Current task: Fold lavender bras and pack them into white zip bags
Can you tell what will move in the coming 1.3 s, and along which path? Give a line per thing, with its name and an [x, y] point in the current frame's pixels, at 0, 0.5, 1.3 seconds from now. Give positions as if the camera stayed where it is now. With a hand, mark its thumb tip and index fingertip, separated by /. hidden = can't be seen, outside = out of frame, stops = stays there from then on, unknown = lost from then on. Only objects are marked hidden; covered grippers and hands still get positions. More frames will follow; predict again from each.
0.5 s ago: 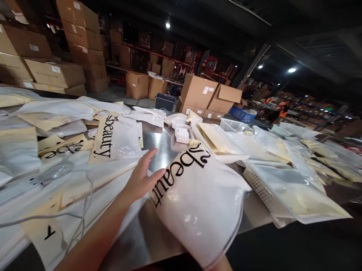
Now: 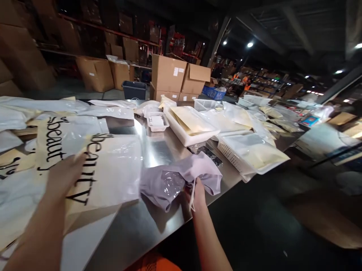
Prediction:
white zip bag with black lettering: [105, 170] [89, 172] [89, 172]
left hand: [86, 155]/[83, 158] [145, 203]/[149, 189] [134, 189]/[134, 176]

